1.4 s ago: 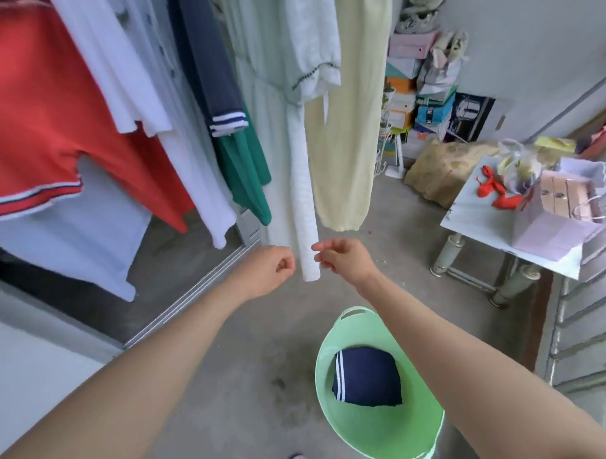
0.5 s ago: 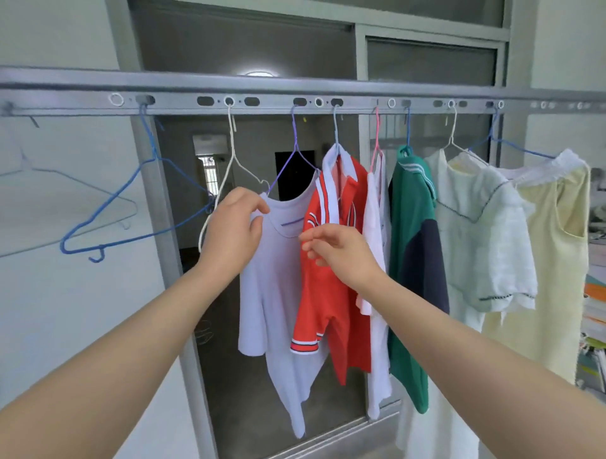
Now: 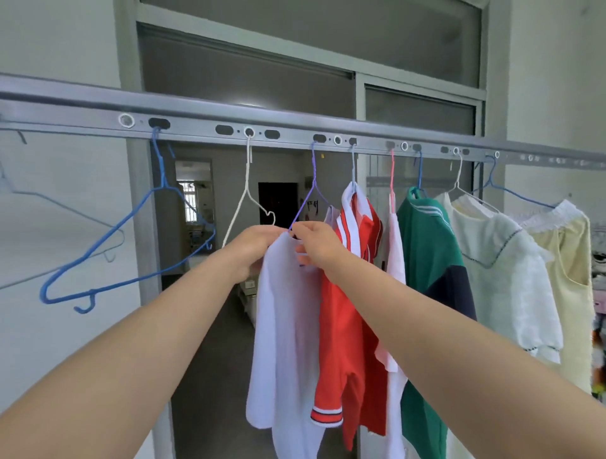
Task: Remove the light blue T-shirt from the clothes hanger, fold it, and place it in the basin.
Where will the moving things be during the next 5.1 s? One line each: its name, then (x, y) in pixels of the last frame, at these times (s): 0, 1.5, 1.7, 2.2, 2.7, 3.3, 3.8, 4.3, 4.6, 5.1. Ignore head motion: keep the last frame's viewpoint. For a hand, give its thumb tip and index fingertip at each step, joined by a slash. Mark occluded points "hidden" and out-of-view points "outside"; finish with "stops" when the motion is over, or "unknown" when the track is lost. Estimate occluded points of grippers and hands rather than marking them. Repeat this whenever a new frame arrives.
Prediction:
light blue T-shirt: (289, 331) (250, 395) (234, 410) outside outside outside outside outside outside outside
purple clothes hanger: (312, 197) (292, 202) (327, 218) (327, 218) (327, 218) hidden hidden hidden hidden hidden
left hand: (287, 241)/(297, 240) (255, 299)/(257, 296) (263, 314)/(266, 312) (296, 392)/(314, 394) outside outside (584, 457)/(551, 449) outside outside outside
right hand: (292, 230)/(290, 240) (296, 273)/(292, 263) (299, 321)/(292, 308) outside outside outside outside outside outside outside

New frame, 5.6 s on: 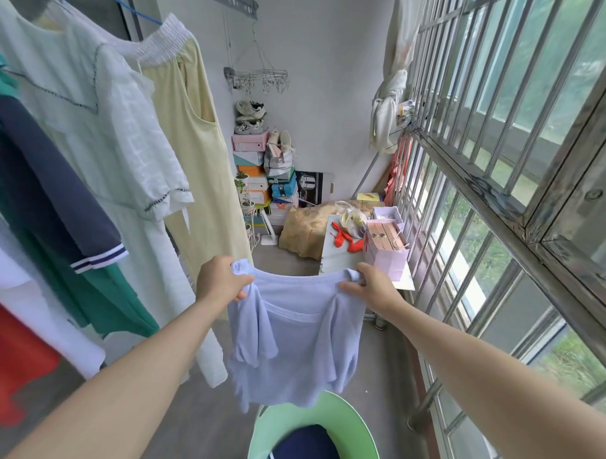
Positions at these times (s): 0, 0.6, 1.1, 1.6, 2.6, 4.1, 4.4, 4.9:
light blue T-shirt: (296, 336) (301, 350) (304, 353) (311, 362) (280, 369) (285, 364) (291, 360) (290, 383)
left hand: (250, 279)/(237, 278) (259, 286)/(251, 292) (289, 285)/(286, 285) (302, 308)/(305, 297) (284, 303)/(287, 300) (279, 290)/(284, 281) (268, 295)/(286, 306) (281, 359)/(270, 334)
right hand: (338, 284)/(361, 284) (336, 281)/(338, 288) (315, 287)/(318, 291) (302, 285)/(293, 293) (293, 309)/(294, 321) (302, 354)/(294, 352) (301, 315)/(293, 317) (333, 361)/(316, 346)

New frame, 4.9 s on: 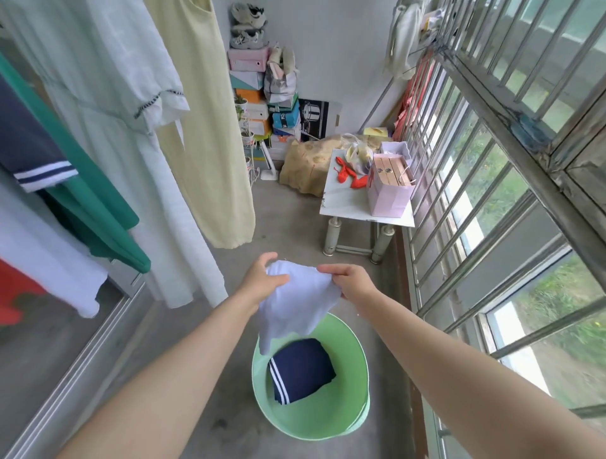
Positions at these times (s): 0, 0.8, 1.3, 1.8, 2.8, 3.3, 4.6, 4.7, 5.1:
light blue T-shirt: (295, 298) (302, 315) (313, 319) (316, 293) (324, 308) (321, 324) (317, 365) (317, 369) (306, 346)
left hand: (287, 277)/(276, 255) (280, 295)/(285, 289) (300, 259)/(296, 260) (302, 269)/(312, 282) (277, 312)/(294, 302) (307, 310)/(300, 314) unknown
right hand: (338, 280)/(321, 267) (328, 290)/(328, 283) (326, 285)/(317, 287) (334, 275)/(327, 282) (347, 278)/(340, 288) (340, 296)/(345, 304) (343, 374)/(331, 357) (344, 380)/(332, 363) (327, 357)/(318, 336)

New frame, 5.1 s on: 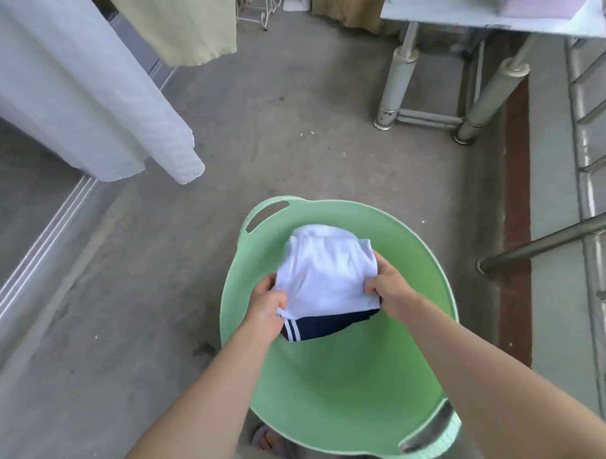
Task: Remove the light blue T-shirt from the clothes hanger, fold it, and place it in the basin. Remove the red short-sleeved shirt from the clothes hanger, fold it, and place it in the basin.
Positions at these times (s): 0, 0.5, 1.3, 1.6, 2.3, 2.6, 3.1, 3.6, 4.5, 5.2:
light blue T-shirt: (326, 273) (326, 300) (320, 293) (318, 293) (316, 295) (316, 295) (316, 295) (316, 295) hidden hidden
left hand: (284, 307)/(291, 284) (299, 285)/(288, 280) (308, 281)/(293, 254) (314, 304)/(303, 273) (299, 286)/(297, 273) (281, 270)/(289, 264) (43, 31)/(109, 39) unknown
right hand: (369, 293)/(354, 251) (346, 283)/(356, 271) (346, 293)/(358, 283) (347, 289)/(350, 270) (355, 278)/(344, 270) (354, 253)/(334, 250) outside unknown

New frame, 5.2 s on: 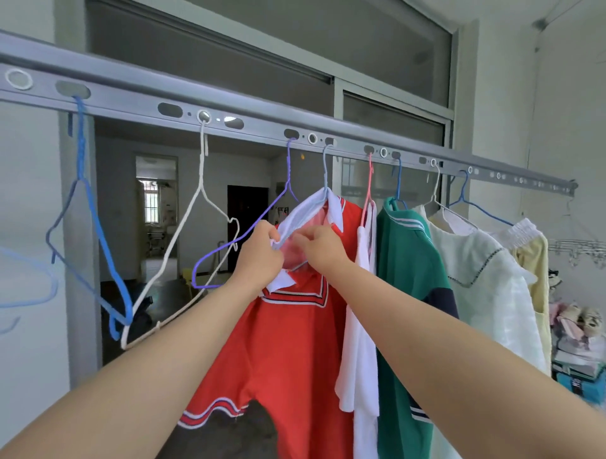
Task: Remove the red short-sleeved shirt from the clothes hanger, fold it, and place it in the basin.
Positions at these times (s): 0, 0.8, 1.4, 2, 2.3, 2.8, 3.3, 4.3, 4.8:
red short-sleeved shirt: (289, 341) (284, 361) (301, 370) (318, 354) (334, 362) (329, 345) (319, 406) outside outside
pale gray-blue clothes hanger: (326, 185) (298, 227) (304, 245) (322, 234) (355, 213) (407, 196) (386, 221) (410, 244) (410, 244)
left hand: (270, 253)/(275, 240) (258, 293)/(270, 270) (295, 317)/(302, 297) (299, 277)/(305, 280) (334, 253)/(337, 264) (344, 234)/(330, 233) (357, 324)/(355, 328) outside outside
right hand: (296, 237)/(294, 251) (286, 239)/(288, 240) (297, 232)/(299, 234) (317, 226)/(309, 224) (351, 238)/(334, 204) (409, 206)/(395, 199) (420, 234)/(408, 225) outside outside

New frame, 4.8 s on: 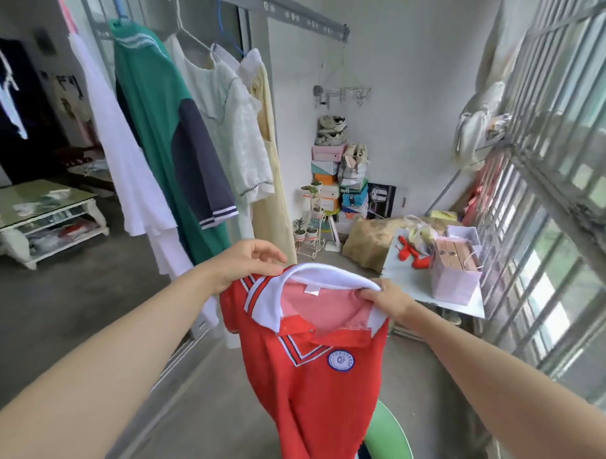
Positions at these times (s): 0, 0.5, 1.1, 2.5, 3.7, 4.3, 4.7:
red short-sleeved shirt: (317, 364) (319, 328) (347, 333) (379, 322) (361, 330) (366, 336) (372, 332)
left hand: (285, 272)/(285, 265) (282, 271)/(294, 271) (318, 260)/(308, 264) (338, 276)/(354, 261) (346, 274)/(346, 272) (376, 283)/(380, 280) (385, 301)/(387, 278)
right hand: (357, 296)/(356, 298) (400, 317)/(388, 305) (424, 310)/(430, 317) (447, 310)/(444, 308) (411, 291)/(411, 292) (380, 282)/(382, 289) (383, 276)/(387, 280)

